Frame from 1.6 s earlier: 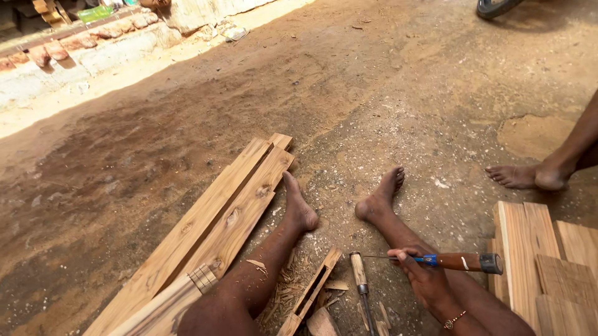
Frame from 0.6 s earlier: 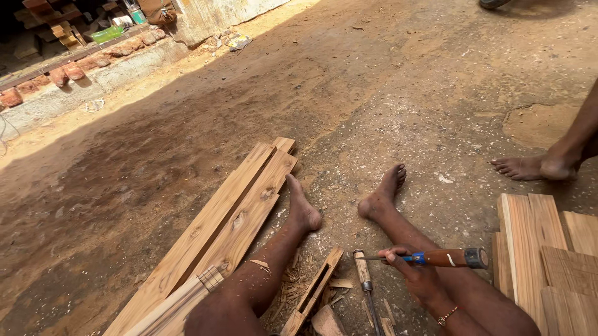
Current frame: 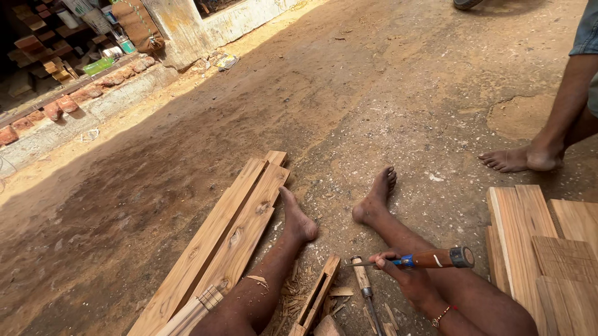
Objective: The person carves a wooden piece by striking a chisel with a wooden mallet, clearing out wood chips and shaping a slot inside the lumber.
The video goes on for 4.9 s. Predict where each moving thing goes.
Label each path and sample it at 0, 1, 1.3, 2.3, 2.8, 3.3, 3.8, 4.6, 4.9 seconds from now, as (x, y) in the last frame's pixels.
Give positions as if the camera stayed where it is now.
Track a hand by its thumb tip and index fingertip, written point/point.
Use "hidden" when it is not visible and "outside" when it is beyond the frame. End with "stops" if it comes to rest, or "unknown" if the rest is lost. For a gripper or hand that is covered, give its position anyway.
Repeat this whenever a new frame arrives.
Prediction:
wide chisel with brown handle and blue tape: (417, 260) (418, 259) (418, 259) (301, 289) (299, 311) (302, 309) (302, 309) (304, 309) (303, 302)
left hand: (276, 188)/(293, 202) (271, 185)/(288, 200) (271, 183)/(287, 199) (318, 294)/(310, 296) (314, 305)/(305, 307) (313, 300)/(305, 306) (313, 300)/(306, 304) (317, 302)/(309, 305) (323, 302)/(317, 302)
right hand: (376, 257)/(371, 256) (377, 252)/(370, 252) (379, 254)/(372, 253) (326, 318)/(321, 297) (311, 325)/(307, 309) (312, 324)/(309, 310) (316, 326)/(310, 307) (323, 322)/(317, 305) (350, 323)/(342, 311)

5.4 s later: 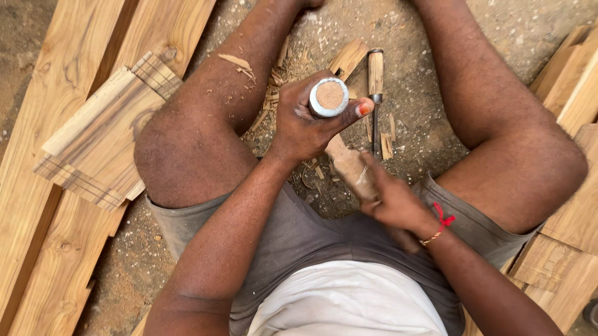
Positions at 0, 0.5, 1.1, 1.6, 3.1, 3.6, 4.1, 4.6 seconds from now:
wide chisel with brown handle and blue tape: (328, 98) (332, 92) (345, 107) (351, 111) (388, 117) (353, 112) (346, 109) (356, 112)
wooden mallet: (366, 187) (480, 109) (382, 95) (424, 83) (522, 102) (500, 90) (512, 100) (537, 162)
left hand: (366, 110)/(346, 105) (368, 105)/(355, 95) (380, 111)/(364, 74) (387, 108)/(373, 92) (419, 121)/(399, 108) (392, 105)/(373, 101) (380, 107)/(362, 103) (391, 114)/(373, 104)
right hand: (367, 207)/(372, 147) (434, 185)/(508, 85) (456, 169)/(457, 73) (474, 154)/(501, 77) (479, 150)/(515, 76) (479, 147)/(524, 71) (481, 141)/(520, 57) (474, 146)/(501, 62)

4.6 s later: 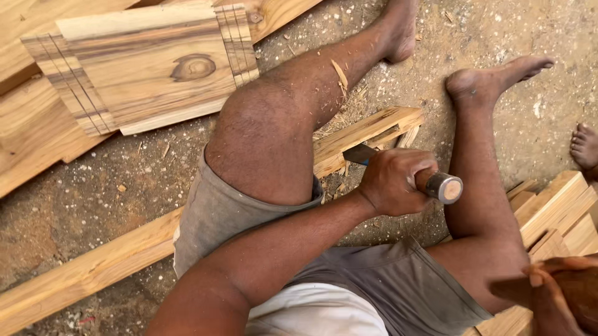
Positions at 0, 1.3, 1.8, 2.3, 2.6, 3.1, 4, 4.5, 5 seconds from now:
wide chisel with brown handle and blue tape: (404, 172) (389, 169) (400, 169) (393, 165) (399, 157) (389, 128) (394, 132) (401, 139) hidden
wooden mallet: (565, 287) (474, 192) (542, 200) (550, 280) (471, 188) (371, 226) (362, 226) (370, 232) (370, 232)
left hand: (433, 189)/(423, 174) (427, 187)/(421, 175) (425, 181)/(420, 170) (417, 177)/(412, 167) (431, 166)/(434, 148) (433, 142)/(409, 138) (433, 148)/(410, 147) (434, 156)/(415, 153) (430, 188)/(430, 146)
right hand: (478, 243)/(537, 198) (470, 253)/(527, 207) (473, 250)/(531, 204) (467, 247)/(518, 218) (439, 250)/(495, 215) (362, 258)/(393, 209) (346, 253)/(370, 210) (433, 200)/(450, 176) (421, 152)/(438, 152)

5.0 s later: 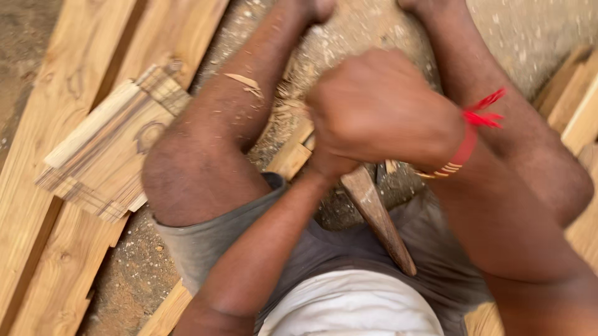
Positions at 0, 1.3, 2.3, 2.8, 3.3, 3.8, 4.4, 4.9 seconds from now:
wide chisel with brown handle and blue tape: hidden (355, 120) (375, 113) (369, 115) (345, 118) (361, 117) (354, 56) (315, 72)
left hand: (393, 137)/(372, 94) (411, 113)/(398, 98) (410, 110)/(396, 103) (408, 116)/(398, 105) (396, 111)/(381, 98) (396, 106)/(378, 97) (407, 69)/(401, 61) (362, 68)/(346, 81)
right hand: (321, 123)/(341, 113) (350, 111)/(352, 102) (350, 72)/(345, 59) (357, 104)/(364, 93) (328, 110)/(336, 104) (331, 115)/(344, 111) (499, 87)/(463, 77) (425, 129)/(416, 117)

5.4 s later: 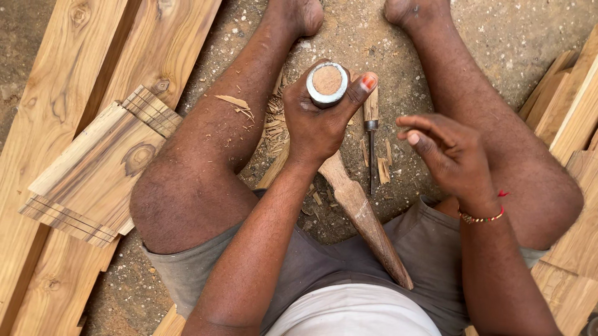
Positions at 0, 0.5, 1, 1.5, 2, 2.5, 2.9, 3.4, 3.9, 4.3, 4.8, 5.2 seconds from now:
wide chisel with brown handle and blue tape: (326, 86) (329, 92) (337, 94) (351, 105) (362, 114) (384, 115) (374, 111) (381, 106) (340, 119) (381, 113) (436, 113) (400, 116)
left hand: (368, 83)/(354, 91) (372, 88)/(358, 93) (379, 87)/(362, 96) (404, 103)/(392, 89) (428, 105)/(407, 88) (424, 109)/(413, 91) (417, 105)/(401, 91) (418, 100)/(402, 94) (419, 99)/(403, 76) (429, 96)/(406, 75) (502, 139)/(487, 136) (458, 123)/(450, 94)
right hand: (412, 132)/(403, 118) (427, 95)/(419, 76) (414, 80)/(409, 58) (333, 109)/(343, 96) (358, 117)/(359, 103) (366, 118)/(367, 100) (365, 124)/(361, 104) (366, 79)/(360, 64) (347, 96)/(352, 89) (360, 84)/(357, 67) (470, 131)/(447, 115) (568, 160)/(516, 133)

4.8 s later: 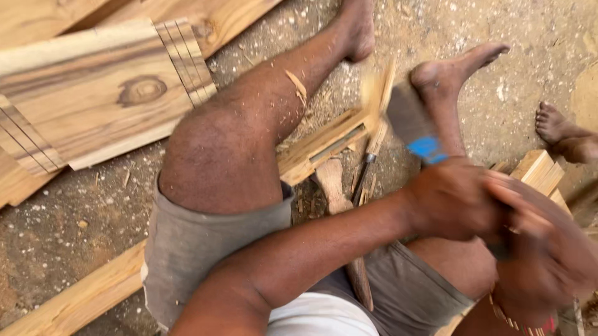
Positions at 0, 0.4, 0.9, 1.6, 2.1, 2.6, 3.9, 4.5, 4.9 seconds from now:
wide chisel with brown handle and blue tape: (447, 173) (445, 165) (392, 108) (412, 128) (419, 148) (422, 152) (390, 144) (377, 142) (397, 144)
left hand: (490, 210)/(479, 204) (493, 187)/(493, 164) (431, 120)/(410, 123) (449, 144)/(430, 134) (455, 159)/(444, 150) (455, 152)/(439, 154) (436, 154)/(432, 128) (446, 152)/(433, 135) (454, 155)/(443, 136)
right hand: (507, 196)/(485, 178) (565, 238)/(521, 208) (481, 212)/(467, 198) (518, 173)/(499, 152) (458, 132)/(436, 102) (428, 136)/(417, 125) (423, 125)/(416, 99) (410, 115)/(404, 93) (430, 129)/(420, 112)

